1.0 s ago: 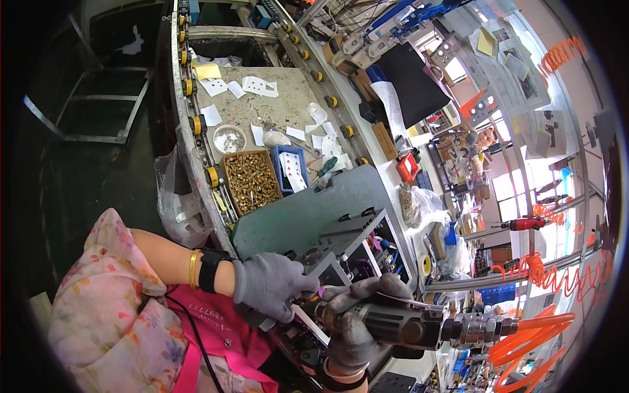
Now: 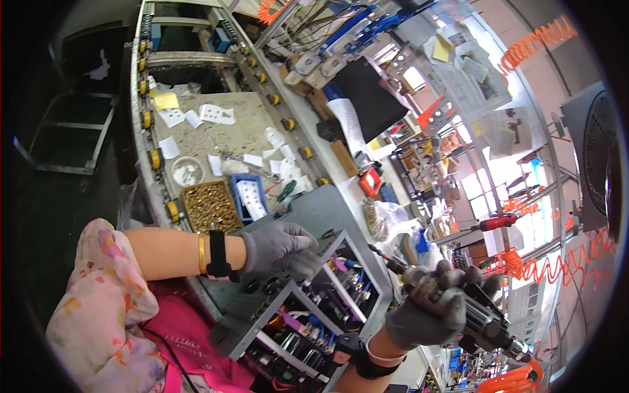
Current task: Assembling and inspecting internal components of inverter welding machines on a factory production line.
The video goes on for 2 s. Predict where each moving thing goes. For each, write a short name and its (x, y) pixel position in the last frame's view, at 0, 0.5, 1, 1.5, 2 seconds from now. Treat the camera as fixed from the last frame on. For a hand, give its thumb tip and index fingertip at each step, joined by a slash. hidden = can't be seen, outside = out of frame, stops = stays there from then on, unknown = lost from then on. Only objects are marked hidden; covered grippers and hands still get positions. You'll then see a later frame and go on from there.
pneumatic screwdriver: (464, 309) (421, 274) (413, 278) (417, 280) (412, 266)
left hand: (305, 241)/(313, 247) (319, 232)/(319, 246) (329, 235)/(324, 255) (324, 230)/(331, 246) (313, 279)/(325, 264)
right hand: (459, 297)/(492, 270) (407, 266)/(433, 242) (394, 274)/(430, 245) (408, 270)/(440, 249) (392, 259)/(416, 236)

